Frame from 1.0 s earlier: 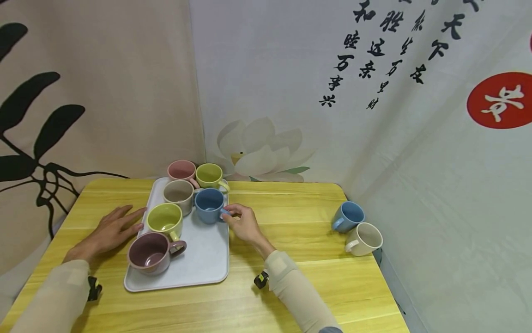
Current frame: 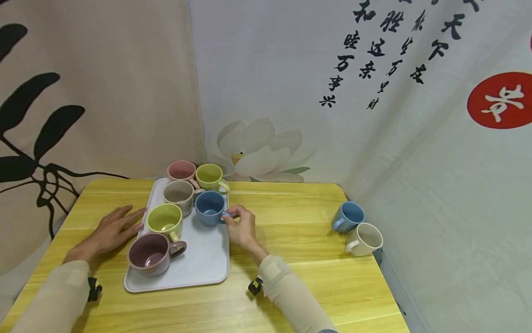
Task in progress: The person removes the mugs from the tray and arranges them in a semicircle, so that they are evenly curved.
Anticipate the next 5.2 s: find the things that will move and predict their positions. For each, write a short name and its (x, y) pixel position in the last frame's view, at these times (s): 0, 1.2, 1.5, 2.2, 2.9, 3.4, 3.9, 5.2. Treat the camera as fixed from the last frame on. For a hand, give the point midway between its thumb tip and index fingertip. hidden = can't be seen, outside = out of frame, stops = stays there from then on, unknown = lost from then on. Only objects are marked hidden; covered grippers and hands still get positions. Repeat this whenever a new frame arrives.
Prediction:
blue mug: (210, 208) (257, 197) (271, 197) (295, 200) (308, 200) (311, 200) (317, 201) (320, 200)
right hand: (219, 215) (262, 207) (275, 206) (298, 207) (309, 208) (310, 206) (315, 208) (314, 211)

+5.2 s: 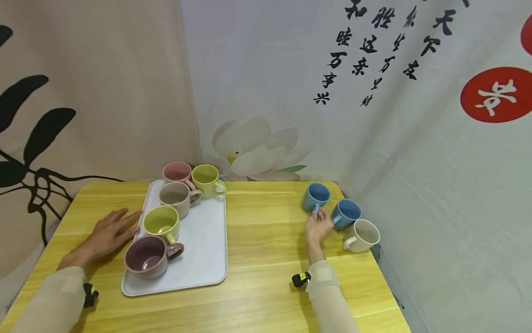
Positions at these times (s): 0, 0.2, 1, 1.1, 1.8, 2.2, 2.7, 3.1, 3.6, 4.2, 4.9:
right hand: (311, 209) (308, 208) (311, 205) (313, 205) (316, 206) (317, 207) (317, 207) (313, 207) (310, 206) (283, 196) (242, 191)

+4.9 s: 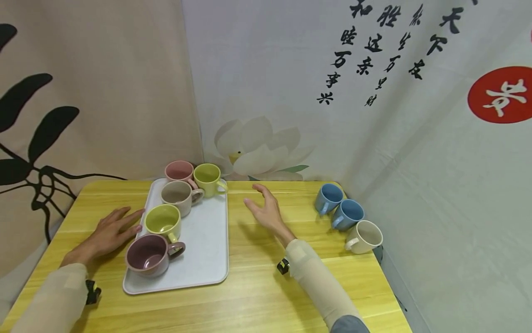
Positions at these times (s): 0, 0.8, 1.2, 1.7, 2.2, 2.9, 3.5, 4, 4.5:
yellow-green mug: (209, 179) (209, 179) (209, 179) (208, 179) (209, 180) (213, 180) (226, 178) (240, 180) (255, 181)
right hand: (244, 191) (221, 188) (217, 187) (214, 187) (215, 187) (220, 188) (231, 188) (245, 190) (259, 192)

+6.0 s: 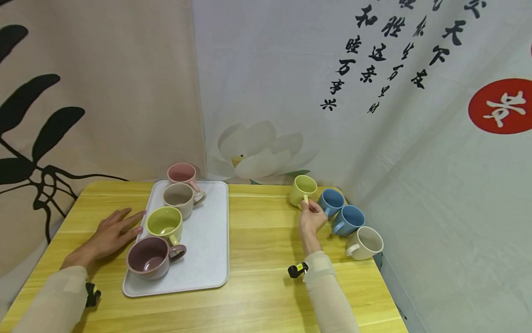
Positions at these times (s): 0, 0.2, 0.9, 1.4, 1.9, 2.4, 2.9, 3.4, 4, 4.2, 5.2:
right hand: (300, 200) (302, 201) (304, 203) (304, 204) (305, 204) (305, 204) (303, 205) (291, 203) (221, 229) (199, 242) (176, 251)

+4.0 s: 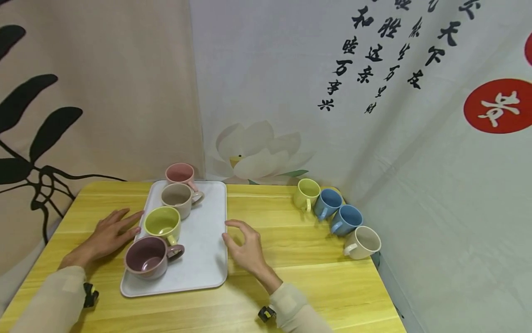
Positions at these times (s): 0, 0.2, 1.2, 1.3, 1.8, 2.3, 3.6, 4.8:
dark purple mug: (147, 258) (147, 258) (147, 258) (147, 258) (148, 258) (151, 258) (151, 258) (167, 269)
right hand: (220, 229) (197, 242) (174, 251) (173, 251) (174, 253) (171, 260) (168, 265) (190, 272)

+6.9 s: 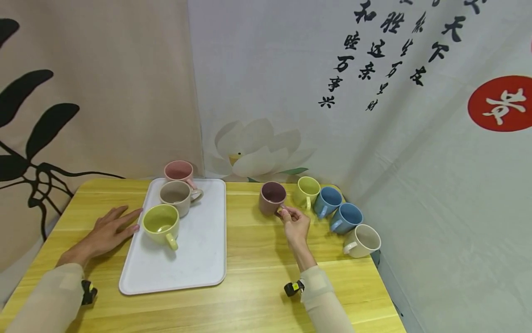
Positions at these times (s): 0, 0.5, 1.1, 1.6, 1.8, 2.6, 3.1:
dark purple mug: (273, 199) (279, 195) (283, 193) stops
right hand: (277, 209) (282, 205) (286, 203) stops

